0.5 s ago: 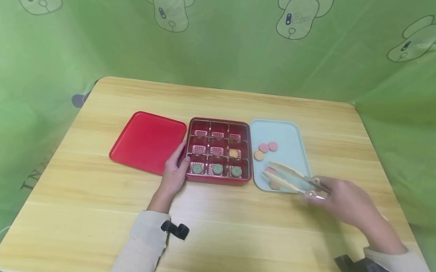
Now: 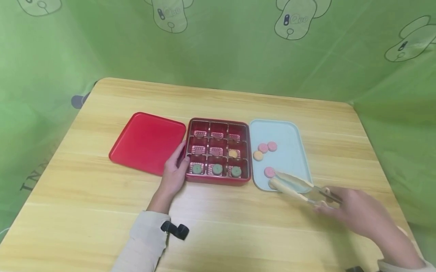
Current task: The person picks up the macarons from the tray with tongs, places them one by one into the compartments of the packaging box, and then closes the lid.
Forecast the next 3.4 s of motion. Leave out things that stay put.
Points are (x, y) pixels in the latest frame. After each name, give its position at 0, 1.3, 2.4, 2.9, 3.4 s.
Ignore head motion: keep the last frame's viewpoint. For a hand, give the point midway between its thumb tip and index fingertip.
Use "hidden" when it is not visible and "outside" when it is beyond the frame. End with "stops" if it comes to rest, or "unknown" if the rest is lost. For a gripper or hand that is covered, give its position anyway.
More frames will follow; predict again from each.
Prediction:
cream and metal tongs: (313, 194) (313, 193) (315, 191) (310, 179) (292, 168)
yellow macaron: (273, 184) (273, 184) (276, 178) (270, 163) (251, 152)
right hand: (325, 198) (326, 195) (327, 192) (319, 182) (302, 173)

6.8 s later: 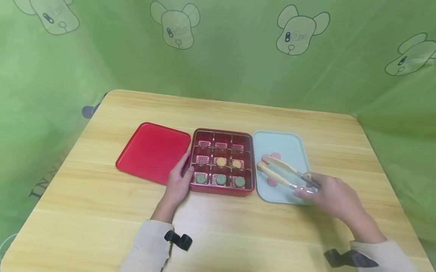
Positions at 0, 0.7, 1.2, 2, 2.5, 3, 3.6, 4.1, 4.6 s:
cream and metal tongs: (298, 181) (297, 180) (296, 181) (296, 170) (281, 168) (259, 166) (242, 166) (241, 167) (244, 167)
yellow macaron: (261, 165) (261, 165) (262, 165) (259, 152) (245, 152) (223, 152) (207, 154) (202, 161) (202, 161)
right hand: (307, 187) (306, 189) (305, 186) (304, 175) (289, 173) (267, 170) (252, 174) stops

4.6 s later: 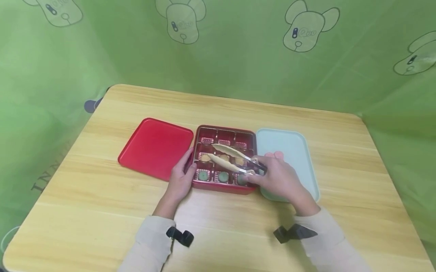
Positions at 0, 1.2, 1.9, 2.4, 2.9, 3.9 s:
cream and metal tongs: (247, 165) (292, 167) (308, 173) (309, 174) (308, 175) hidden
right hand: (257, 173) (298, 174) (319, 182) (322, 187) (319, 187) unknown

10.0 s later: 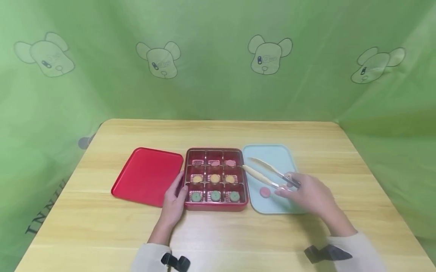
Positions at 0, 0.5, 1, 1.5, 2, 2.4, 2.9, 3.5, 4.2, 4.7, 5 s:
cream and metal tongs: (279, 180) (306, 202) (303, 208) (302, 209) (302, 207) (300, 199) (293, 185) (267, 174) (236, 167) (230, 165) (232, 165)
pink macaron: (265, 192) (265, 192) (265, 192) (265, 191) (265, 188) (264, 180) (258, 166) (234, 159) (205, 156) (199, 156) (197, 162)
right hand: (290, 188) (314, 206) (313, 212) (310, 214) (310, 210) (308, 205) (302, 190) (279, 183) (248, 175) (242, 174) (243, 174)

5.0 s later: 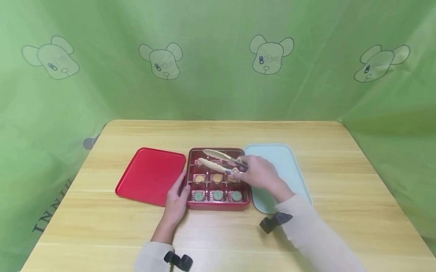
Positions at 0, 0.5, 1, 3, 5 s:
cream and metal tongs: (233, 165) (248, 165) (263, 168) (341, 190) (341, 190)
red square box lid: (151, 176) (151, 176) (151, 176) (151, 176) (139, 176)
right hand: (245, 174) (255, 171) (273, 173) unknown

